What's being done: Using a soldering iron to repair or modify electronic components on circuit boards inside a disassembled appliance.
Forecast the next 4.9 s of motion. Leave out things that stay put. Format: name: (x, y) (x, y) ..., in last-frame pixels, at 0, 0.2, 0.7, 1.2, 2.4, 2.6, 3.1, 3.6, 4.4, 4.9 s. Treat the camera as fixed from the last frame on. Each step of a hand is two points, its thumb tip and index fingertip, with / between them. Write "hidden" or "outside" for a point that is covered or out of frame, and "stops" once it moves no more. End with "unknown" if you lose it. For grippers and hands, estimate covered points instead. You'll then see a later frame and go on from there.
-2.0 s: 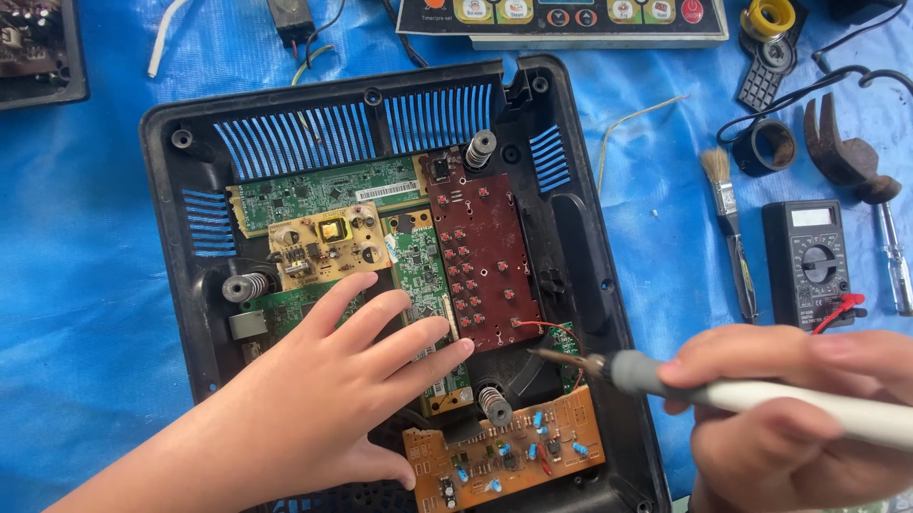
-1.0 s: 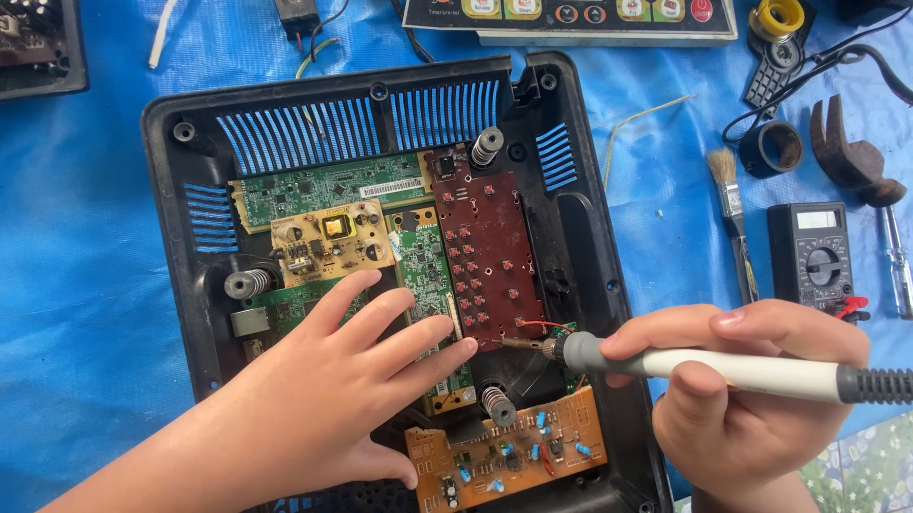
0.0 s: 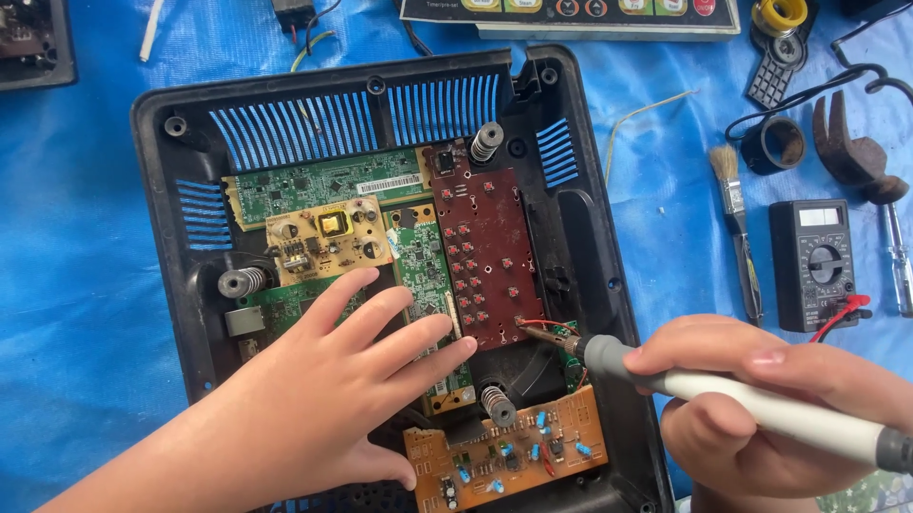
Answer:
white and gray soldering iron: (713, 392) (710, 391) (705, 389) (718, 386) (664, 376) (670, 336) (666, 60) (637, 50) (602, 58) (607, 65)
left hand: (417, 490)/(470, 343) (419, 491)/(469, 343) (411, 488)/(463, 347) (415, 487)/(464, 345) (416, 493)/(466, 345) (416, 491)/(470, 344) (426, 389)/(466, 352) (442, 363)/(467, 337) (427, 358)/(467, 331) (428, 345)/(462, 328)
right hand: (720, 371)/(777, 365) (717, 373)/(776, 365) (698, 366)/(741, 351) (739, 401)/(747, 388) (688, 378)/(734, 354) (722, 354)/(743, 320) (715, 13)/(672, 33) (673, 2)/(635, 24) (625, 19)/(599, 36) (648, 11)/(618, 29)

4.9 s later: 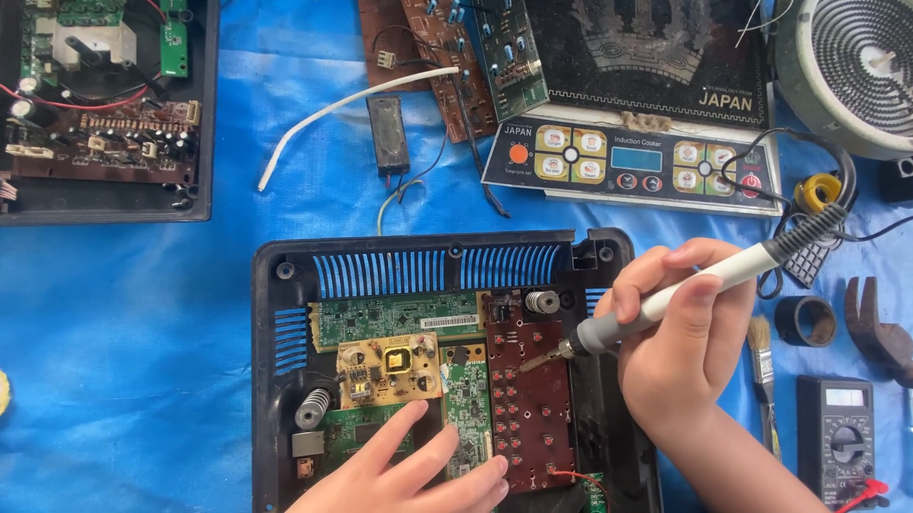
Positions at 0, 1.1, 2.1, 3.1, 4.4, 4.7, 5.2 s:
white and gray soldering iron: (665, 301) (661, 305) (654, 315) (627, 339) (621, 387) stops
left hand: (462, 483)/(497, 476) (468, 499)/(499, 476) (466, 499)/(501, 474) (459, 504)/(499, 482) (454, 504)/(499, 487) (455, 500)/(501, 483) (457, 495)/(500, 483)
right hand: (707, 281)/(677, 266) (705, 283)/(677, 277) (699, 296)/(676, 283) (633, 350)/(621, 321) (595, 404)/(596, 358) stops

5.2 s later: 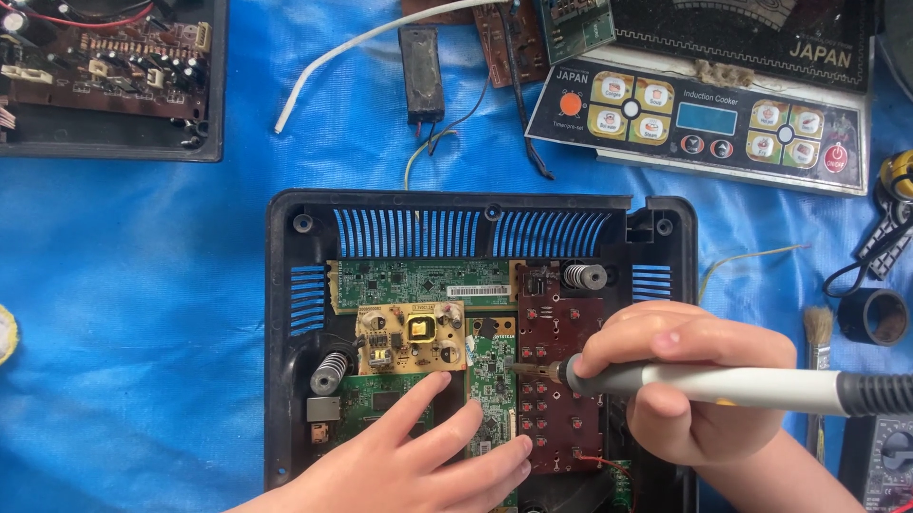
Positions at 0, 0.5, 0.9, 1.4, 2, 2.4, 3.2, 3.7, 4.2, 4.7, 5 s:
white and gray soldering iron: (690, 382) (693, 383) (693, 381) (693, 378) (692, 376) (692, 374) (692, 374) (693, 374) (689, 366) (721, 377) (712, 370)
left hand: (477, 473)/(524, 464) (482, 481)/(523, 464) (484, 481)/(522, 463) (481, 482)/(522, 461) (482, 485)/(525, 460) (481, 480)/(524, 462) (482, 477)/(524, 458) (479, 475)/(521, 460) (481, 480)/(524, 458) (483, 492)/(520, 460) (477, 479)/(520, 461)
right hand: (659, 396)/(663, 344) (662, 398)/(662, 344) (667, 395)/(665, 340) (664, 391)/(663, 338) (662, 390)/(664, 338) (663, 389)/(662, 335) (667, 391)/(666, 337) (668, 391)/(668, 333) (661, 380)/(667, 332) (685, 373)/(712, 335) (676, 370)/(699, 331)

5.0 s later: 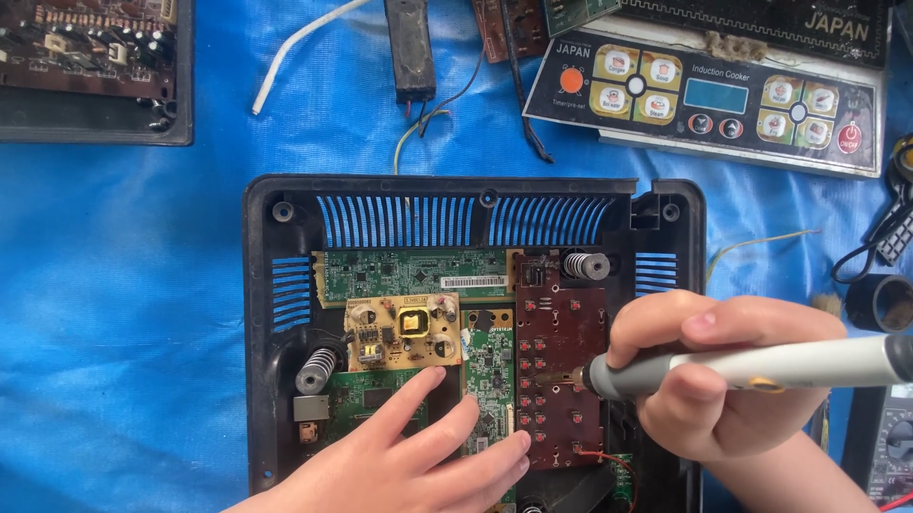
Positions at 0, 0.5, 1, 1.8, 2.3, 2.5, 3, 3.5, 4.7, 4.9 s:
white and gray soldering iron: (728, 368) (713, 364) (701, 364) (698, 367) (713, 369) (709, 367) (773, 345) outside outside outside
left hand: (475, 478)/(520, 458) (470, 481)/(522, 460) (472, 477)/(520, 459) (475, 478)/(521, 458) (474, 477)/(523, 456) (473, 475)/(521, 455) outside/(521, 440) outside/(523, 463) outside outside/(498, 512)
right hand: (689, 368)/(713, 325) (680, 365)/(692, 320) (674, 372)/(682, 325) (661, 382)/(674, 331) (690, 382)/(694, 335) (680, 377)/(692, 334) (755, 318)/(698, 321) outside outside outside

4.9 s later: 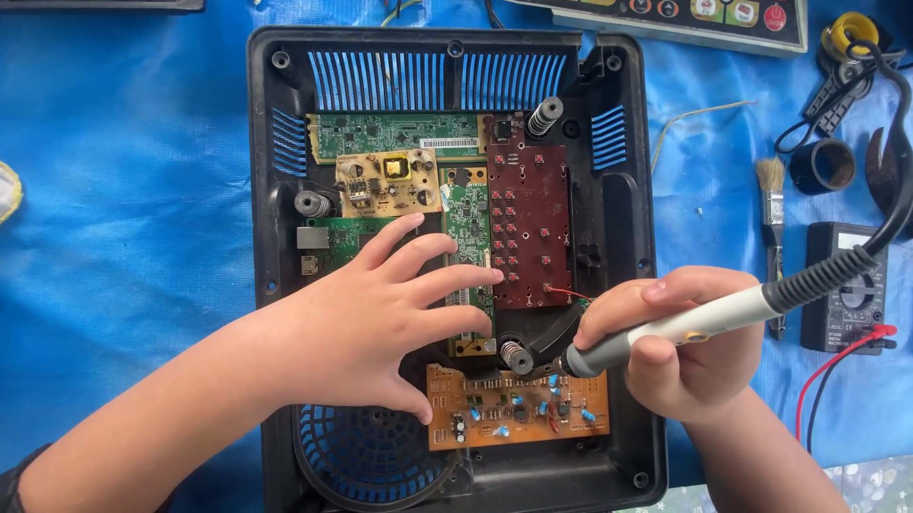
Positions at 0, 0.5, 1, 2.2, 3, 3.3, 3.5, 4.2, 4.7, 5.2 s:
white and gray soldering iron: (665, 329) (669, 331) (673, 333) (677, 327) stops
right hand: (652, 342)/(663, 300) (651, 348)/(669, 303) (654, 348)/(675, 305) (668, 345)/(680, 299) (676, 345)/(682, 297) stops

